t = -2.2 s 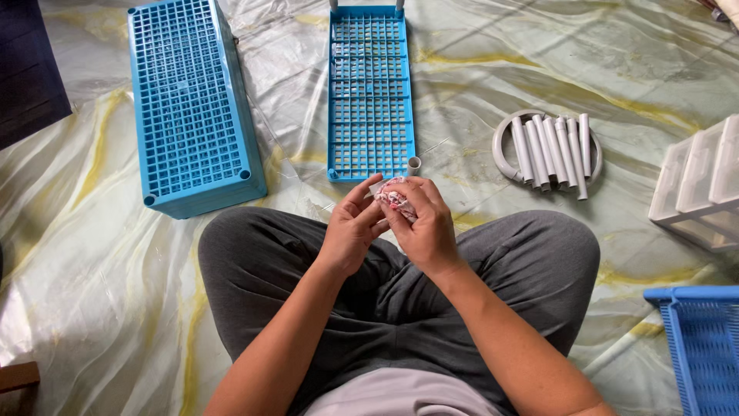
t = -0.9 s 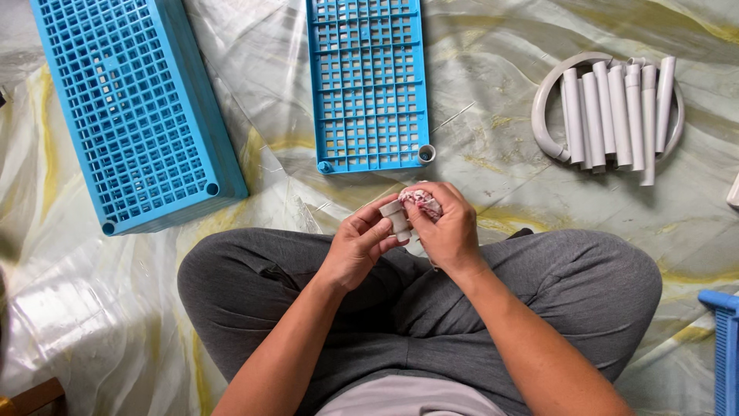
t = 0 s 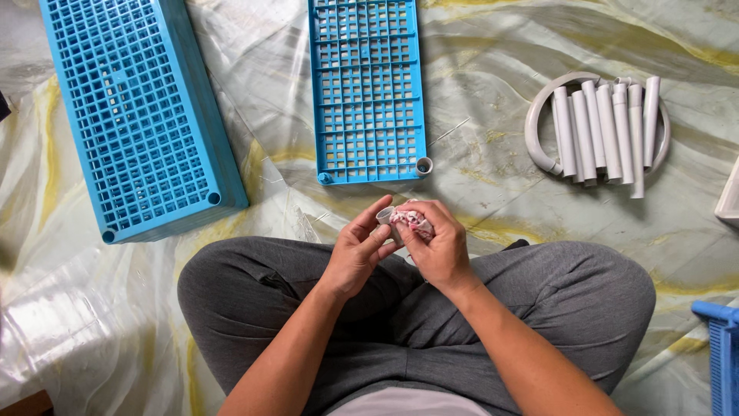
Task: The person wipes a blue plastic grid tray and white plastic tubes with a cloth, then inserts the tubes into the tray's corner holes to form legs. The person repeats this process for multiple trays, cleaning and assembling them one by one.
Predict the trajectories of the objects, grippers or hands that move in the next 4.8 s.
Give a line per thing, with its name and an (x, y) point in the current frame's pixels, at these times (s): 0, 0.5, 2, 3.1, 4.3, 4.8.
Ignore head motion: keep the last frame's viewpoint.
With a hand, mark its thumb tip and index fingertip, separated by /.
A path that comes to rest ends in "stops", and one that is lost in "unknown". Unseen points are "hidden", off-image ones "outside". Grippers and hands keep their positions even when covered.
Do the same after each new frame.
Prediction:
red and white checked cloth: (412, 222) (402, 229) (413, 254) (418, 225) (411, 231) (417, 226)

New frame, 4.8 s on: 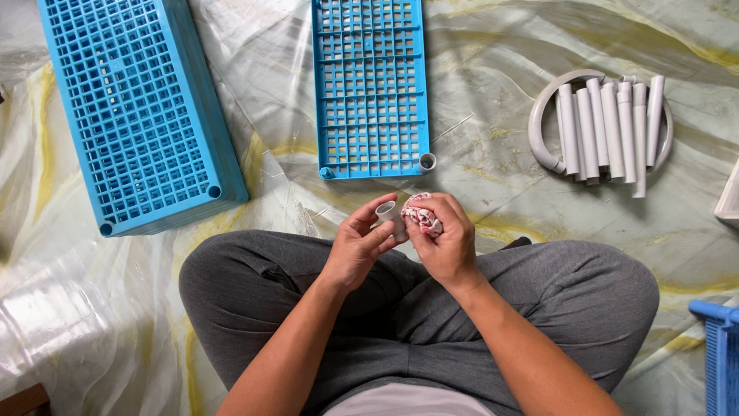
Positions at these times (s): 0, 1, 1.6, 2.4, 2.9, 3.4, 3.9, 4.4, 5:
red and white checked cloth: (423, 217) (424, 237) (432, 224) (429, 216) (421, 221) (428, 228) (422, 240) (480, 157) (502, 206)
short white plastic tube: (391, 220) (387, 213) (398, 216) (397, 218) (398, 213) (398, 217) (389, 215) (356, 201) (379, 196)
left hand: (391, 226)/(393, 197) (392, 225)/(389, 191) (396, 224)/(397, 196) (394, 226)/(396, 195) (396, 223)/(402, 199) (390, 221)/(394, 199) (389, 222)/(389, 195) (347, 202)/(350, 188) (390, 201)/(375, 183)
right hand: (406, 217)/(413, 204) (409, 227)/(411, 216) (416, 211)/(421, 199) (412, 214)/(418, 202) (406, 220)/(414, 207) (414, 214)/(415, 204) (405, 223)/(410, 213) (477, 172)/(487, 141) (396, 184)/(388, 187)

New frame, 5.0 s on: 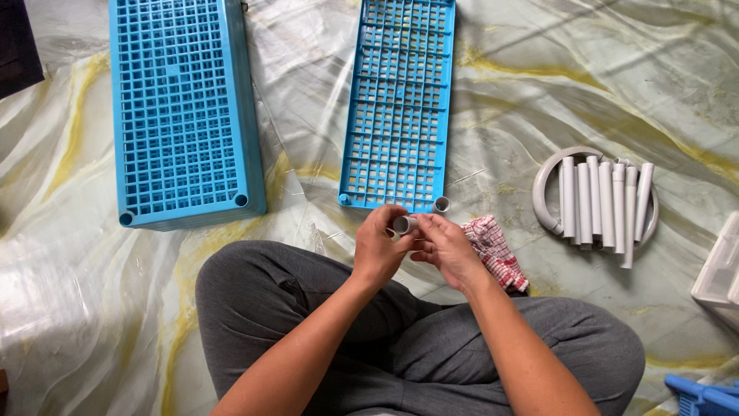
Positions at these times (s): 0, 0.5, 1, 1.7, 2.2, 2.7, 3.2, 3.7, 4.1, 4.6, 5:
short white plastic tube: (403, 225) (441, 217) (415, 210) (316, 188) (289, 190) (295, 191) (310, 184) (321, 185) (322, 181) (323, 180) (317, 170)
left hand: (414, 232)/(403, 213) (350, 217)/(325, 199) (374, 220)/(375, 198) (380, 224)/(384, 202) (381, 222)/(385, 203) (382, 222)/(385, 202) (383, 219)/(386, 201) (382, 222)/(388, 201) (384, 223)/(388, 202) (385, 222)/(390, 202) (392, 220)/(387, 197)
right hand: (421, 218)/(410, 220) (454, 204)/(459, 199) (439, 210)/(446, 195) (394, 206)/(393, 185) (390, 211)/(379, 190) (389, 210)/(382, 191) (385, 211)/(387, 186) (390, 209)/(388, 190) (389, 208)/(387, 189) (390, 208)/(390, 190) (420, 197)/(414, 177)

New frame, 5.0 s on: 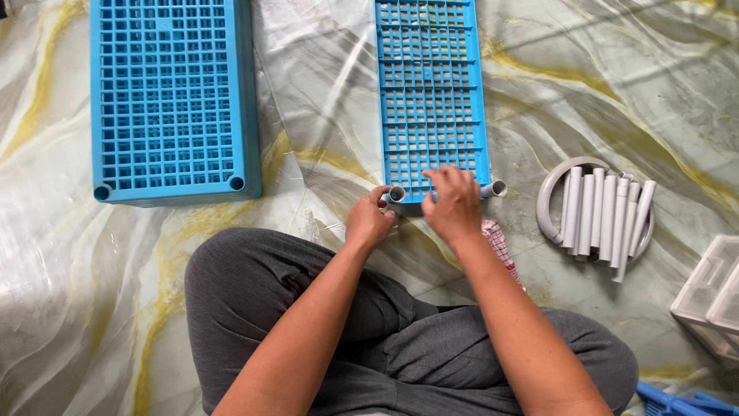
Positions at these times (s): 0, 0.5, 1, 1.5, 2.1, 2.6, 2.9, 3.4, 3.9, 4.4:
blue plastic grid tray: (430, 84) (430, 84) (419, 93) (422, 87) (416, 98) stops
short white plastic tube: (396, 194) (396, 194) (396, 194) (396, 194) (430, 177) (453, 202) stops
short white plastic tube: (494, 190) (476, 196) (455, 200) (395, 185) hidden hidden hidden hidden hidden (361, 178)
left hand: (391, 214)/(387, 188) (411, 212)/(404, 205) (410, 232)/(418, 203) (412, 232)/(413, 202) (409, 231)/(415, 202) (408, 232)/(416, 202) (408, 231)/(417, 202) (407, 233)/(416, 202) (409, 233)/(416, 202) (414, 237)/(407, 199)
right hand: (428, 195)/(425, 173) (467, 200)/(476, 186) (445, 207)/(458, 196) (387, 188)/(387, 174) (441, 190)/(445, 167) (457, 212)/(457, 192) (457, 212)/(457, 194) (451, 211)/(459, 195) (453, 207)/(460, 180) (357, 183)/(356, 167)

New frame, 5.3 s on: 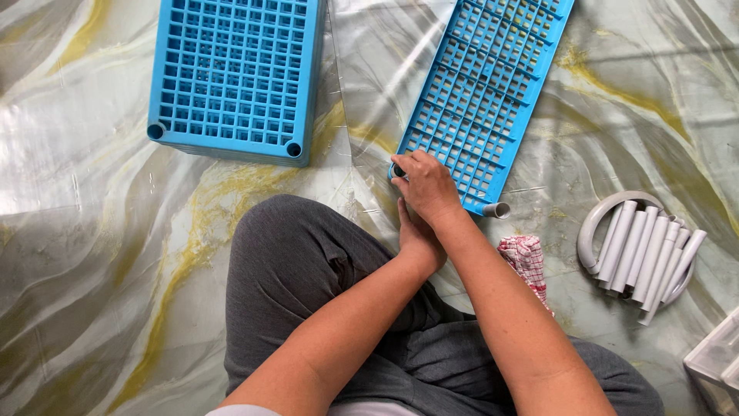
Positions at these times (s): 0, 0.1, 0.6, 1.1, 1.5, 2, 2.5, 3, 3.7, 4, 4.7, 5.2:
blue plastic grid tray: (488, 90) (488, 90) (488, 90) (488, 90) (488, 90) (488, 90) (488, 90) (488, 90) (488, 90) (499, 87) (570, 76) (607, 101)
short white plastic tube: (497, 210) (497, 210) (494, 212) (492, 213) (480, 188) (405, 167) (402, 170) (399, 168) (399, 168) (399, 168) (434, 199) (417, 196)
short white plastic tube: (398, 170) (399, 169) (500, 173) hidden hidden hidden hidden (498, 179) (495, 210) (495, 210) (522, 180) (457, 167)
left hand: (446, 239)/(444, 202) (445, 240)/(443, 204) (440, 232)/(450, 202) (436, 235)/(457, 207) (439, 228)/(454, 199) (444, 236)/(433, 193) (446, 238)/(433, 193) (432, 229)/(445, 195) (429, 230)/(450, 195) (436, 216)/(447, 190) (521, 225)/(531, 217) (514, 237)/(527, 236)
right hand: (396, 180)/(394, 159) (395, 180)/(395, 158) (495, 169)/(490, 157) (481, 218)/(495, 205) (473, 196)/(487, 175) (401, 178)/(405, 159) (397, 180)/(403, 161) (495, 179)/(501, 159) (487, 216)/(497, 199) (481, 216)/(495, 199) (537, 201)/(510, 198) (556, 197)/(533, 188)

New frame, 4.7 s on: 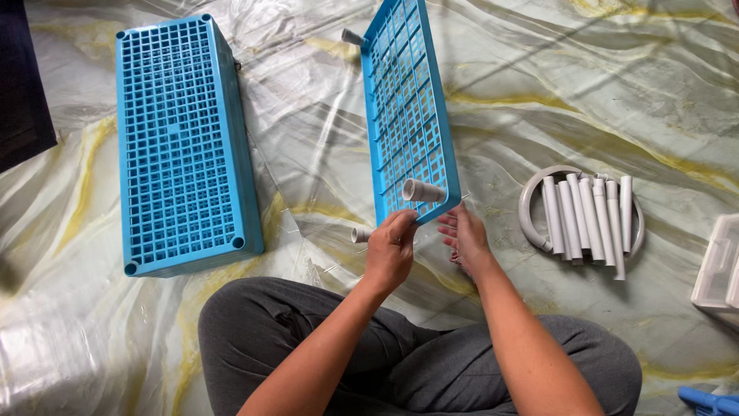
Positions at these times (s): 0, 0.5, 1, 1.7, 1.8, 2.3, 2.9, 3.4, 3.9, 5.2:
blue plastic grid tray: (406, 110) (430, 114) (403, 129) (388, 131) (387, 130) (395, 129) (389, 57) (376, 152) (389, 159) (392, 160)
short white plastic tube: (361, 236) (350, 239) (338, 242) hidden hidden hidden hidden (495, 120) (469, 105) (439, 98)
short white plastic tube: (423, 192) (352, 204) (374, 236) (397, 271) (403, 266) (453, 185) (449, 134) (445, 200) (436, 196) hidden
short white plastic tube: hidden hidden hidden hidden hidden hidden hidden (214, 142) (260, 189) (306, 186)
short white plastic tube: (352, 38) hidden hidden hidden hidden hidden hidden (248, 90) (253, 123) (246, 133)
left hand: (413, 224)/(416, 215) (408, 236)/(417, 230) (383, 242)/(390, 240) (354, 234)/(357, 235) (354, 232)/(355, 234) (362, 235)/(372, 239) (331, 189)/(335, 181) (241, 150)/(221, 152) (282, 192)/(263, 188) (302, 214)/(275, 221)
right hand: (461, 202)/(447, 211) (455, 193)/(439, 194) (451, 199)/(444, 201) (394, 283)/(405, 267) (401, 277)/(412, 264) (436, 176)/(439, 183) (438, 138)/(453, 125) (451, 192)/(449, 186) (432, 195)/(434, 179) (301, 193)/(301, 173)

